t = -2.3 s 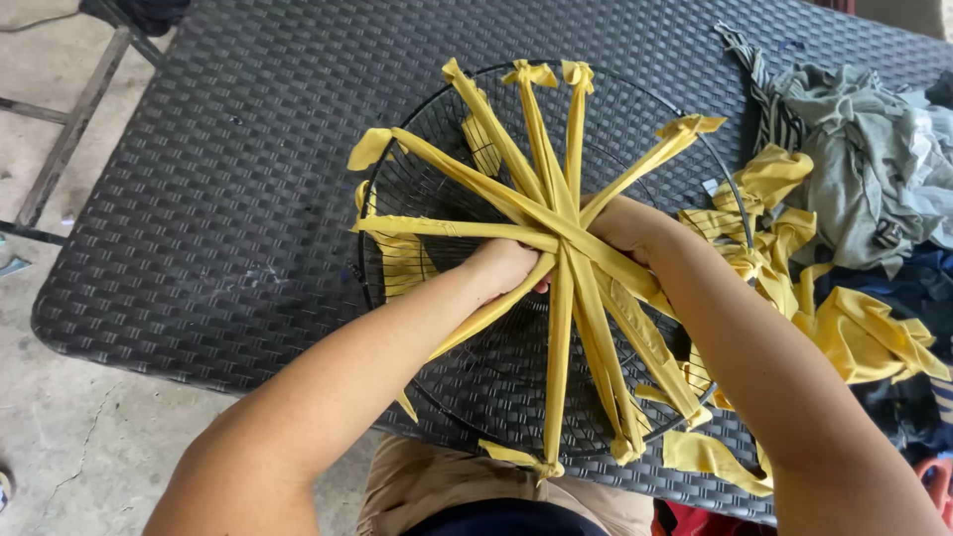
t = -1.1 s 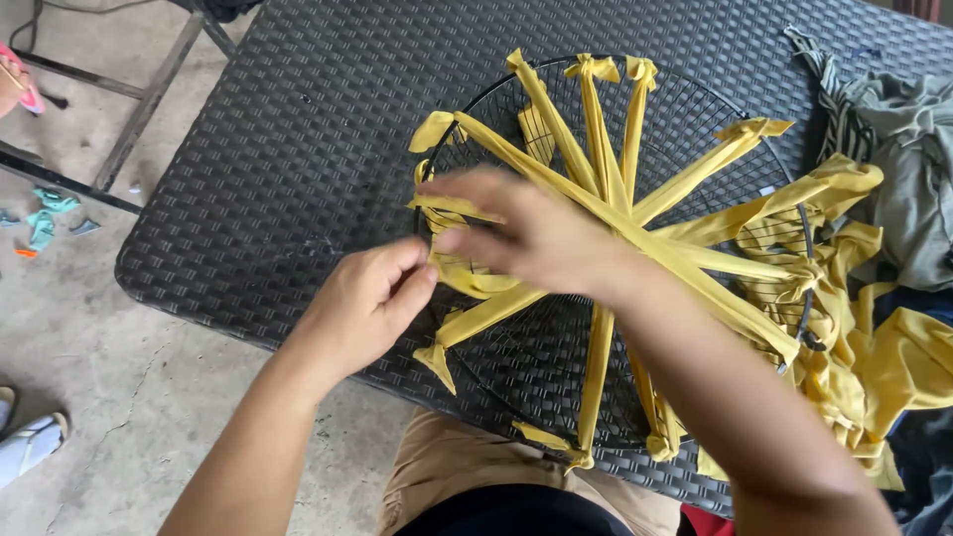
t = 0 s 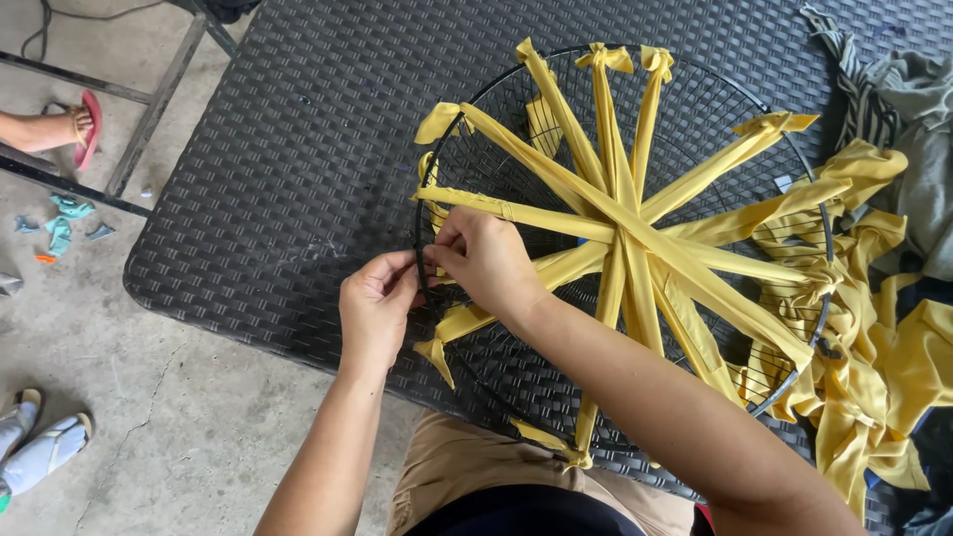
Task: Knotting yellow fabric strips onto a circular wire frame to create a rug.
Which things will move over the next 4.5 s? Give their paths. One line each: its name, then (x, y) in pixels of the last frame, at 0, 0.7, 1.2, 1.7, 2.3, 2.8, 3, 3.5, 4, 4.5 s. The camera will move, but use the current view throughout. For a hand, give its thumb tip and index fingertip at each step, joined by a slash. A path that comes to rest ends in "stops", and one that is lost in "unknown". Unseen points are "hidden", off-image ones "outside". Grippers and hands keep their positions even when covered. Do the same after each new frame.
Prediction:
round black wire frame with yellow strips: (622, 246) (622, 246) (622, 246) (622, 246) (695, 251) (729, 268) (701, 277) (708, 275) (650, 243) (654, 244)
yellow fabric strip: (655, 243) (677, 247) (733, 251) (724, 253) (608, 271) (717, 262) (745, 263) (708, 276) (646, 272) (651, 286)
left hand: (417, 268)/(426, 257) (438, 274)/(440, 268) (470, 280)/(472, 269) (460, 267)/(458, 267) (479, 257)/(474, 236) (498, 210)/(509, 204) (497, 171)/(501, 166) (475, 135)/(482, 130) (529, 87)/(535, 88) (557, 107)/(561, 116)
right hand: (430, 254)/(444, 249) (455, 261)/(465, 242) (492, 279)/(498, 260) (484, 272)/(490, 260) (715, 184)/(713, 179) (907, 259)/(914, 244) outside (902, 337)/(898, 333) (776, 381)/(781, 400) (737, 434)/(771, 456)

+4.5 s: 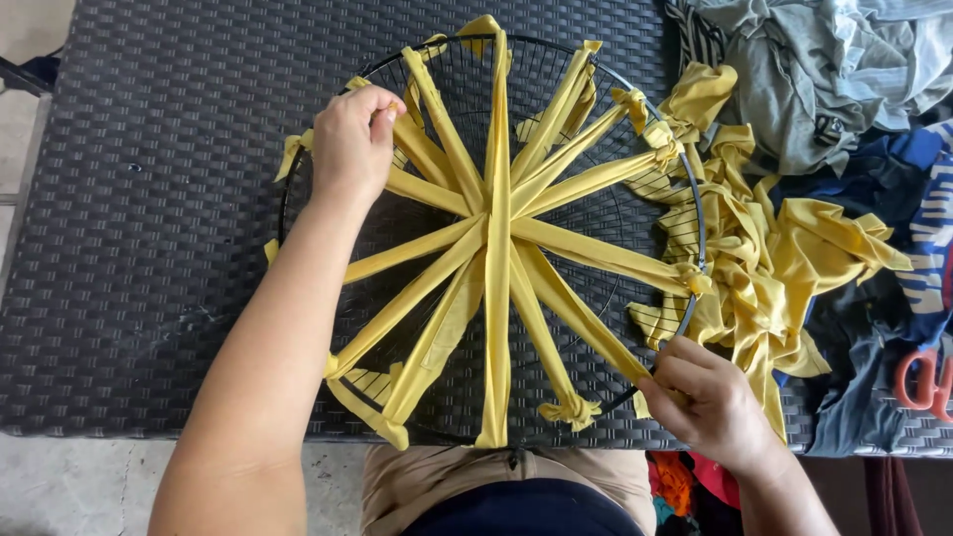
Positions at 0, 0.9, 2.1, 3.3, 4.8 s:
round black wire frame with yellow strips: (491, 235) (495, 238) (489, 232) (484, 215) (484, 219)
yellow fabric strip: (529, 265) (525, 272) (504, 293) (490, 277) (500, 270)
left hand: (389, 108)/(397, 117) (394, 100)/(401, 104) (475, 123)/(489, 99) (539, 379)/(538, 383) (370, 13)/(364, 30)
right hand: (644, 385)/(676, 397) (628, 444)/(650, 448) (550, 418)/(574, 417) (566, 419)/(559, 401) (583, 415)/(595, 411)

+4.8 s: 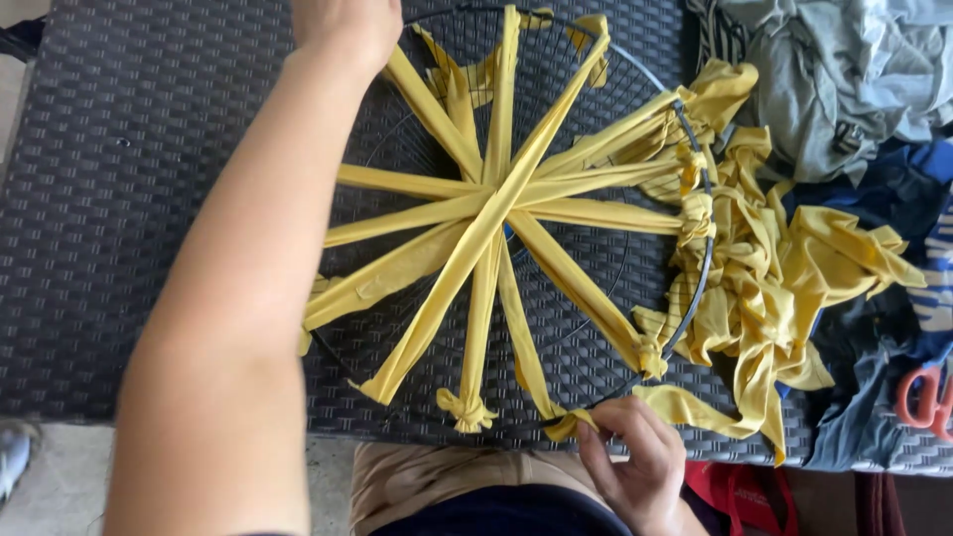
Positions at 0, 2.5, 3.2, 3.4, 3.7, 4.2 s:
round black wire frame with yellow strips: (494, 216) (450, 195) (454, 186) stops
yellow fabric strip: (506, 268) (488, 291) stops
left hand: outside/(375, 2) (520, 169)/(542, 169) (539, 382)/(527, 382) (544, 389)/(534, 388) (547, 386)/(525, 380) (558, 383)/(544, 378)
right hand: (583, 422)/(596, 419) (551, 432)/(557, 429) (563, 417)/(549, 405) (563, 419)/(551, 415) (567, 421)/(553, 421) (563, 411)/(557, 400)

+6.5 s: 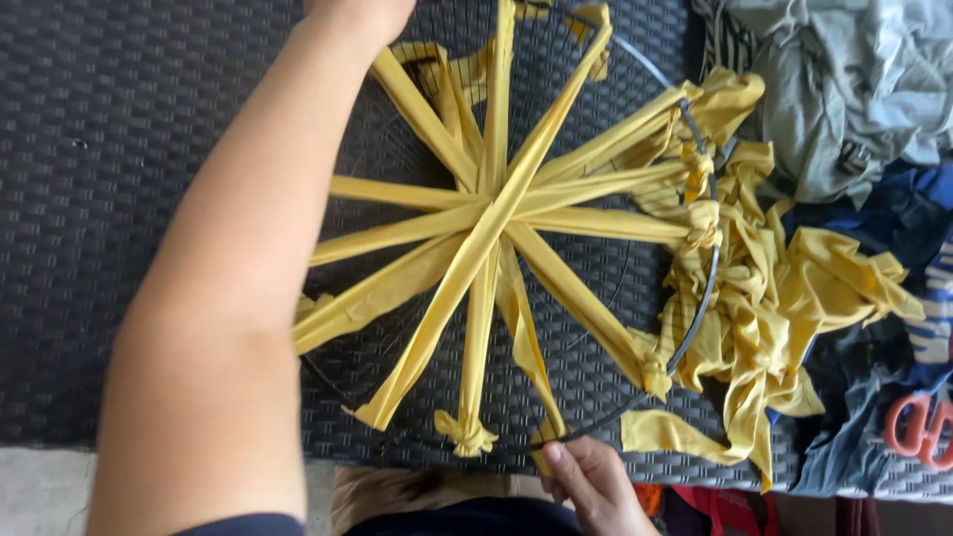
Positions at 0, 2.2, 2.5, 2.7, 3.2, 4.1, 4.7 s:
round black wire frame with yellow strips: (491, 223) (491, 223) (491, 223) (491, 223) (491, 223) (466, 233) (452, 230)
yellow fabric strip: (508, 268) (506, 269) (497, 270) (497, 270) (499, 275) (495, 282) (490, 272)
right hand: (557, 449)/(547, 478) (596, 462)/(621, 488) (593, 484)/(630, 500) (590, 473)/(626, 500) (575, 470)/(606, 489) (558, 498)/(571, 472) (726, 398)/(710, 367)

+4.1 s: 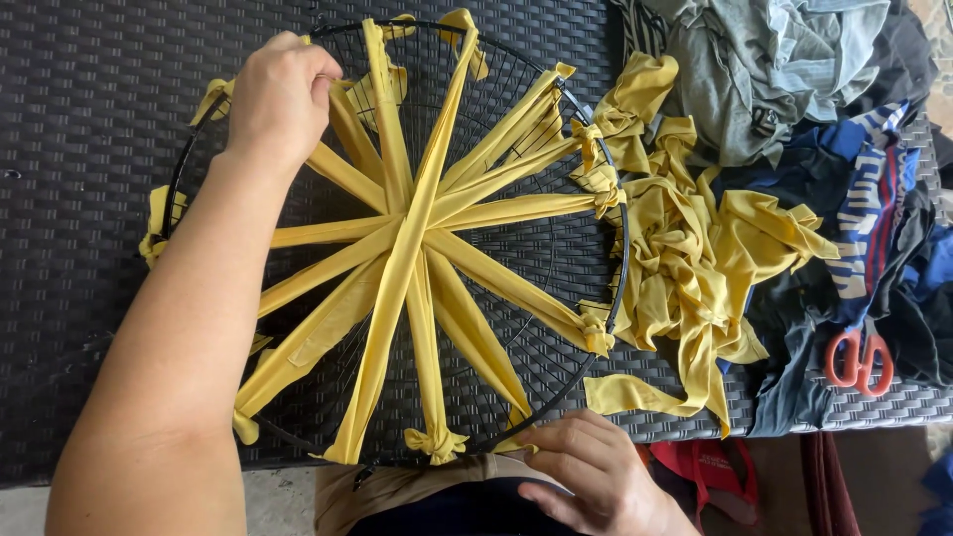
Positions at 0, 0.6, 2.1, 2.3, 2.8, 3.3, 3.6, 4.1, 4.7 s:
yellow fabric strip: (442, 283) (443, 274) (464, 281) stops
long yellow fabric strip: hidden hidden (699, 146) (746, 98) (785, 68) (485, 41) (621, 279) (549, 255) (676, 269)
left hand: (320, 78)/(331, 76) (316, 53)/(314, 52) (567, 171)/(567, 129) (646, 141)/(653, 70) outside outside (459, 83)/(494, 32) (293, 54)/(315, 15) (295, 2)/(315, 15)
right hand: (521, 486)/(531, 458) (667, 367)/(651, 341) (708, 129)/(701, 137) (777, 62)/(749, 72) (825, 87)/(794, 115) (837, 169)/(825, 182) (791, 163)/(813, 109) (447, 16)/(429, 52) outside

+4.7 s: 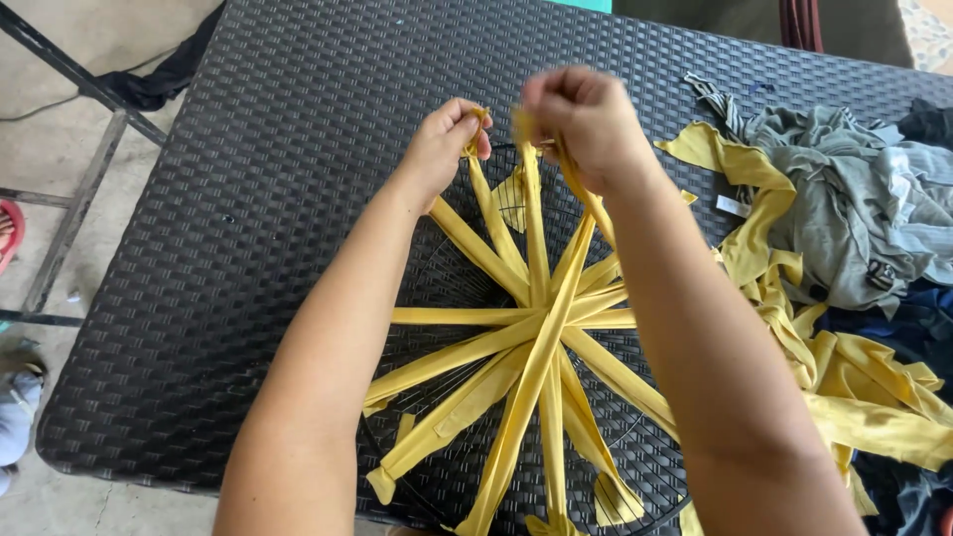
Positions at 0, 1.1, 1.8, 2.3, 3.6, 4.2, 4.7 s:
long yellow fabric strip: (816, 414) (698, 304) (690, 299) (699, 303) stops
left hand: (479, 116)/(491, 127) (485, 107)/(495, 100) (487, 114)/(483, 112) (493, 139)/(490, 136) (484, 131)/(484, 135) stops
right hand: (538, 95)/(534, 95) (501, 119)/(496, 126) (495, 121)/(495, 123) (499, 132)/(499, 142) (489, 168)/(498, 150) (509, 150)/(498, 143) (485, 168)/(489, 165)

